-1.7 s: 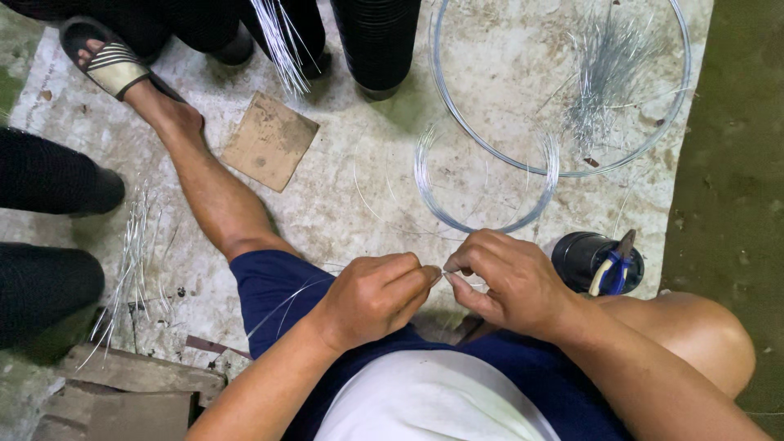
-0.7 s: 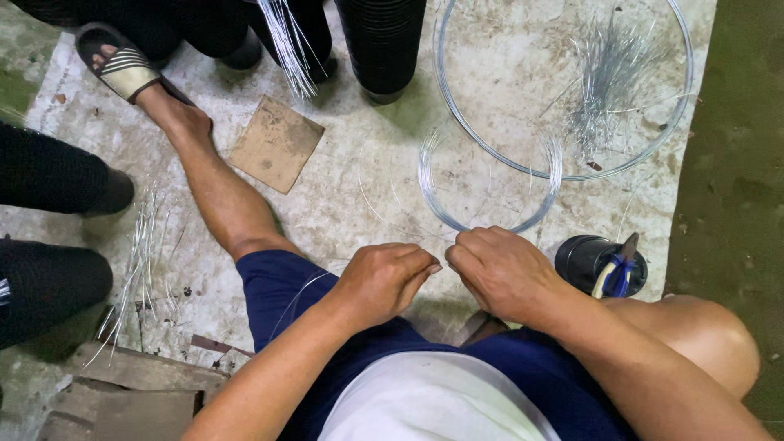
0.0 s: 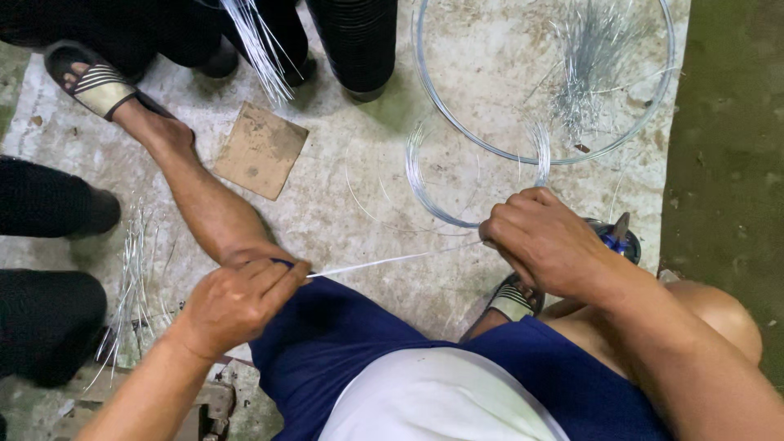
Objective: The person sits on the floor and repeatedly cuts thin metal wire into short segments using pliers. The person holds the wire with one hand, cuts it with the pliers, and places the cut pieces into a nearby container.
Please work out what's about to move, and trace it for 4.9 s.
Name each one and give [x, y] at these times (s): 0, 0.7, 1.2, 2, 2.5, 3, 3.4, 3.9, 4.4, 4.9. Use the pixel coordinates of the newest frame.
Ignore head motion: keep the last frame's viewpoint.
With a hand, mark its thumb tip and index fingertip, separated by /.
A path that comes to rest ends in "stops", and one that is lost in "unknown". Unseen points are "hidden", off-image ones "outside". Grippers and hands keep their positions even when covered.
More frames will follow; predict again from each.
long thin silver wire strands: [361, 266] [551, 104] [534, 108] [605, 114] [511, 96] [475, 118] [472, 119] [458, 120] [470, 125] [478, 138]
pliers with blue and cream handles: [616, 239] [616, 239] [616, 239] [613, 243] [512, 204] [404, 260] [406, 262] [405, 262] [407, 261] [417, 269]
left hand: [290, 290]/[300, 265] [477, 258]/[471, 228] [500, 248]/[498, 231] [462, 250]/[466, 232] [410, 239]/[409, 226] [387, 250]/[386, 235] [388, 250]/[386, 231] [386, 247]/[385, 229] [386, 251]/[387, 229] [387, 252]/[388, 247]
right hand: [499, 250]/[493, 241] [522, 212]/[515, 213] [566, 202]/[584, 184] [588, 261]/[605, 272] [523, 227]/[534, 219] [451, 270]/[449, 249] [451, 272]/[451, 251] [450, 272]/[449, 253] [451, 272]/[448, 251] [463, 282]/[456, 261]

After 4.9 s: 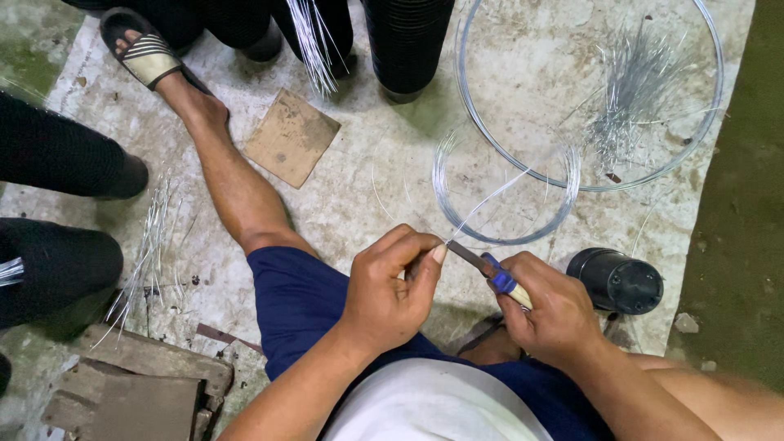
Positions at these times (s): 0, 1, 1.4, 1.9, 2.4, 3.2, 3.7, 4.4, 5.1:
long thin silver wire strands: [546, 156] [561, 145] [582, 123] [578, 120] [570, 115] [566, 136] [558, 123] [533, 113] [579, 148]
pliers with blue and cream handles: [499, 277] [491, 279] [491, 280] [489, 281] [487, 281] [491, 285] [490, 286] [530, 224] [633, 267]
left hand: [437, 255]/[438, 251] [439, 252]/[449, 261] [435, 250]/[447, 262] [433, 255]/[445, 265] [435, 253]/[447, 263] [436, 260]/[450, 269] [435, 259]/[450, 270] [449, 259]/[460, 249] [453, 268]/[456, 267]
right hand: [500, 295]/[497, 274] [481, 295]/[481, 275] [480, 294]/[480, 276] [474, 294]/[477, 280] [475, 294]/[475, 271] [475, 299]/[472, 285] [473, 297]/[479, 288] [521, 237]/[535, 236] [617, 269]/[656, 275]

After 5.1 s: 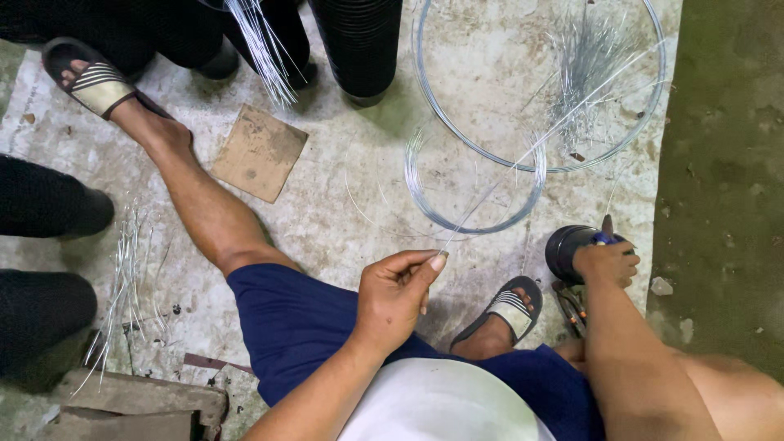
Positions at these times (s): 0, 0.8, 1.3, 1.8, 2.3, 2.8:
long thin silver wire strands: [545, 135] [571, 175] [540, 175] [553, 164] [537, 150] [536, 156]
right hand: [593, 245]/[629, 246] [458, 245]/[445, 241] [483, 214]/[464, 232] [480, 222]/[462, 229] [469, 230]/[457, 237] [445, 259]/[442, 263]

